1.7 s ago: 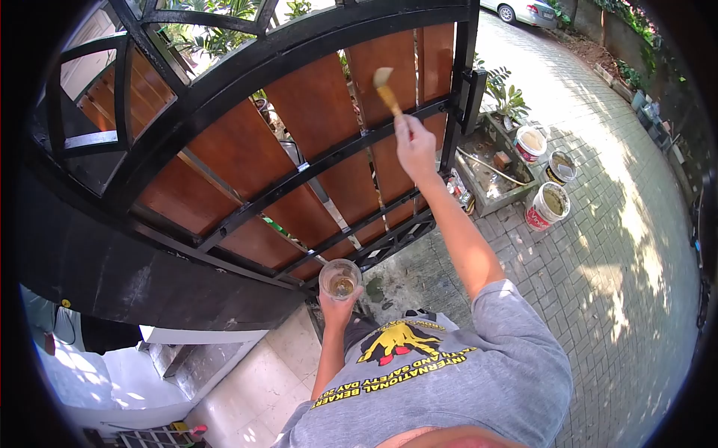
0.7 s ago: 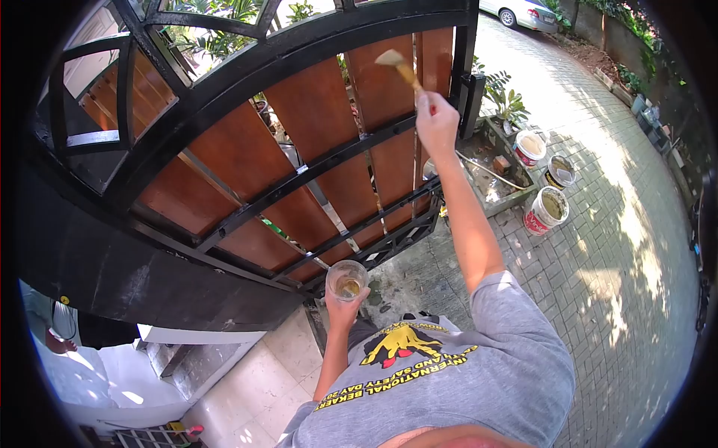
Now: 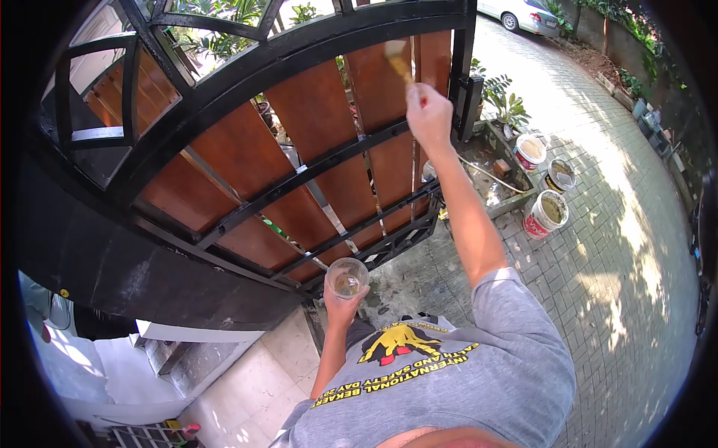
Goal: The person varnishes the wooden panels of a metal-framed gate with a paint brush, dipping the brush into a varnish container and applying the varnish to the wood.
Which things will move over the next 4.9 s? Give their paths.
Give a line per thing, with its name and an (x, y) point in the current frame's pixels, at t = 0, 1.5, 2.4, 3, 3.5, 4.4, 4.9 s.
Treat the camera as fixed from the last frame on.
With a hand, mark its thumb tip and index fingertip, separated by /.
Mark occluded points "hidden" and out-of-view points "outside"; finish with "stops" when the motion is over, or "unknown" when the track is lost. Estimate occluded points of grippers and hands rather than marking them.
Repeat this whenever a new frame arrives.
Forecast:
wooden-handled paint brush: (403, 71) (370, 86) (426, 71) (425, 69) (439, 62) (435, 65) (432, 100)
right hand: (411, 85)/(411, 90) (383, 109)/(384, 110) (440, 82)/(442, 100) (441, 86)/(440, 94) (449, 76)/(450, 86) (450, 80)/(449, 89) (442, 113)/(447, 121)

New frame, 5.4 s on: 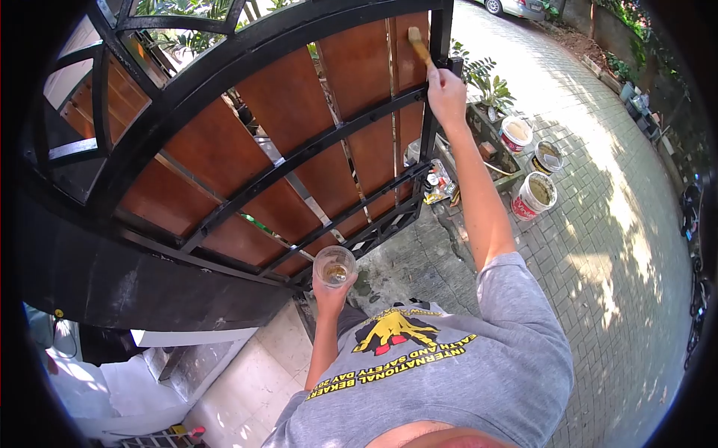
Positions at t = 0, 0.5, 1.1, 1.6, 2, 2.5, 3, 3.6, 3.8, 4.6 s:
wooden-handled paint brush: (423, 53) (417, 48) (404, 71) (414, 45) (427, 35) (426, 57) (428, 89) (431, 87) (417, 90) (374, 179)
clear plastic varnish cup: (334, 268) (337, 266) (338, 265) (336, 266) (335, 268) (334, 267) (339, 265) (338, 267) (340, 267) (308, 286)
left hand: (355, 277)/(332, 258) (358, 274)/(334, 255) (360, 275)/(336, 255) (357, 275)/(334, 256) (356, 275)/(333, 257) (355, 275)/(332, 257) (360, 274)/(337, 255) (359, 275)/(336, 257) (361, 276)/(338, 259) (328, 290)/(302, 280)
right hand: (432, 68)/(432, 77) (428, 66)/(433, 78) (412, 86)/(422, 93) (424, 62)/(429, 77) (438, 50)/(436, 65) (432, 73)/(434, 88) (431, 99)/(434, 112) (440, 87)/(450, 100) (426, 86)/(440, 92) (400, 199)/(391, 206)

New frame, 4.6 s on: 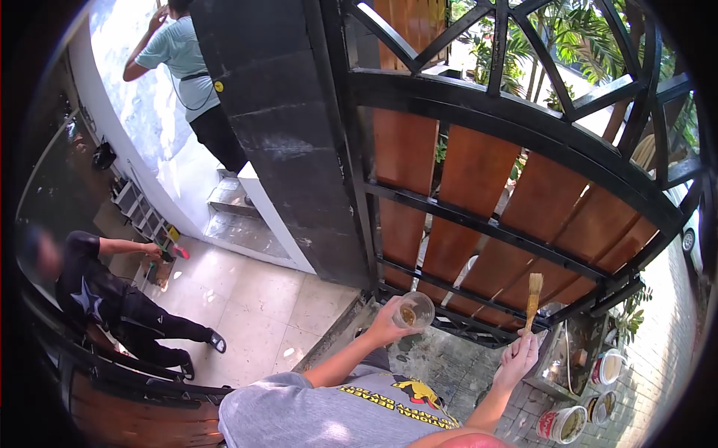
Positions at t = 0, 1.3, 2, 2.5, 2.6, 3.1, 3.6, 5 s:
wooden-handled paint brush: (532, 306) (524, 347) (495, 327) (490, 333) (489, 334) (494, 330) (504, 345) (435, 348)
clear plastic varnish cup: (413, 312) (428, 334) (408, 322) (425, 331) (431, 334) (435, 332) (439, 336) (412, 321)
left hand: (420, 330)/(414, 304) (430, 354)/(432, 326) (412, 344)/(414, 324) (429, 352)/(430, 324) (432, 354)/(435, 325) (434, 352)/(439, 322) (439, 359)/(444, 326) (414, 335)/(417, 310)
right hand: (529, 336)/(519, 333) (516, 373)/(508, 366) (490, 355)/(483, 350) (485, 361)/(480, 357) (488, 362)/(482, 358) (492, 359)/(486, 354) (501, 373)/(494, 368) (442, 368)/(443, 366)

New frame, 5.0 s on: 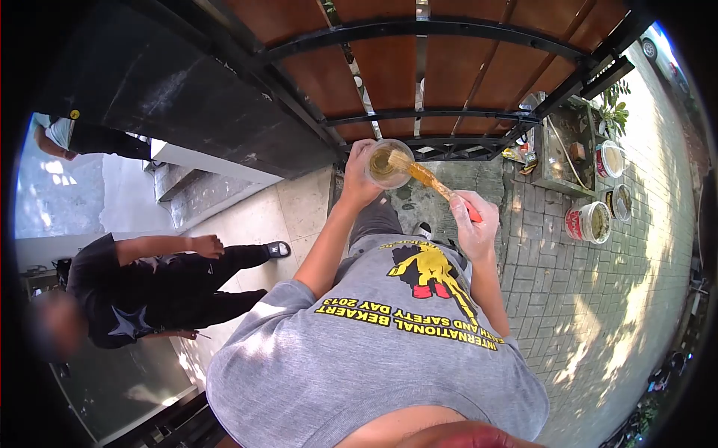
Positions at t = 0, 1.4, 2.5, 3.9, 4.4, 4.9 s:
wooden-handled paint brush: (431, 181) (411, 186) (441, 186) (454, 184) (449, 172) (442, 172)
clear plastic varnish cup: (388, 164) (394, 178) (413, 177) (426, 176) (416, 164) (403, 160)
left hand: (400, 179)/(387, 149) (403, 188)/(387, 158) (423, 185)/(412, 154) (431, 182)/(423, 153) (423, 172)/(409, 146) (411, 170)/(395, 142)
right hand: (451, 201)/(451, 198) (421, 192)/(426, 199) (463, 200)/(463, 208) (478, 193)/(477, 206) (475, 182)/(473, 194) (463, 177)/(464, 192)

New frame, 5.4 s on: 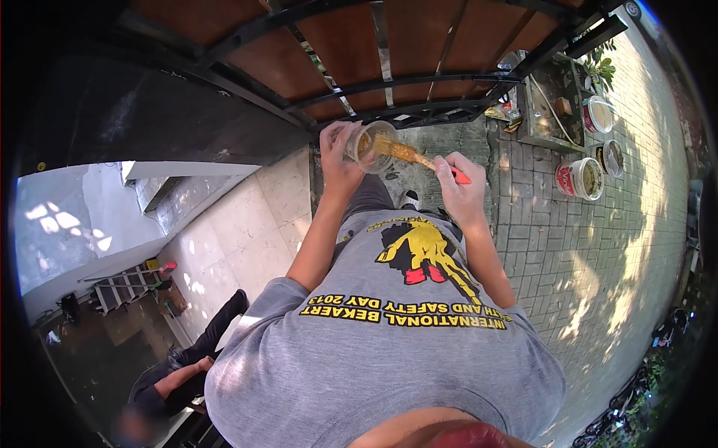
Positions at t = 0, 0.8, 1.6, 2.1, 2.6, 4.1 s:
wooden-handled paint brush: (413, 156) (410, 133) (315, 90) (263, 63) (261, 63) (264, 84)
clear plastic varnish cup: (374, 147) (353, 137) (291, 148) (224, 149) (212, 139) (213, 122)
left hand: (379, 152)/(359, 124) (383, 151)/(350, 124) (318, 146)/(291, 140) (244, 148)/(224, 140) (229, 141)/(213, 130) (231, 127)/(217, 113)
right hand: (437, 160)/(442, 174) (448, 151)/(436, 160) (339, 108)/(340, 102) (283, 71)/(285, 61) (278, 75)/(282, 64) (271, 104)/(279, 102)

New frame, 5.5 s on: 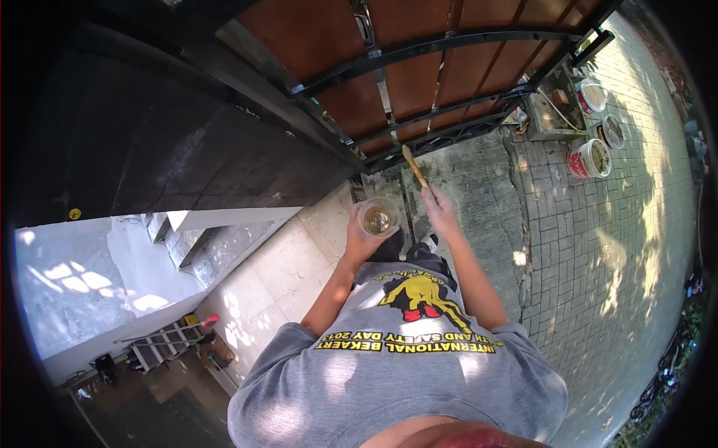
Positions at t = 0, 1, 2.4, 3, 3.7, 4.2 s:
wooden-handled paint brush: (418, 174) (411, 125) (341, 129) (335, 138) (352, 132) (358, 122)
clear plastic varnish cup: (378, 218) (375, 198) (359, 206) (361, 196) stops
left hand: (395, 230)/(376, 205) (381, 205)/(375, 191) (362, 216)/(364, 201) (365, 205)/(364, 192) (366, 200)/(361, 187) (366, 199)/(359, 186)
right hand: (423, 192)/(420, 199) (416, 143)/(410, 139) (343, 146)/(352, 140) (340, 154)/(345, 152) (357, 147)/(361, 141) (363, 138)/(367, 132)

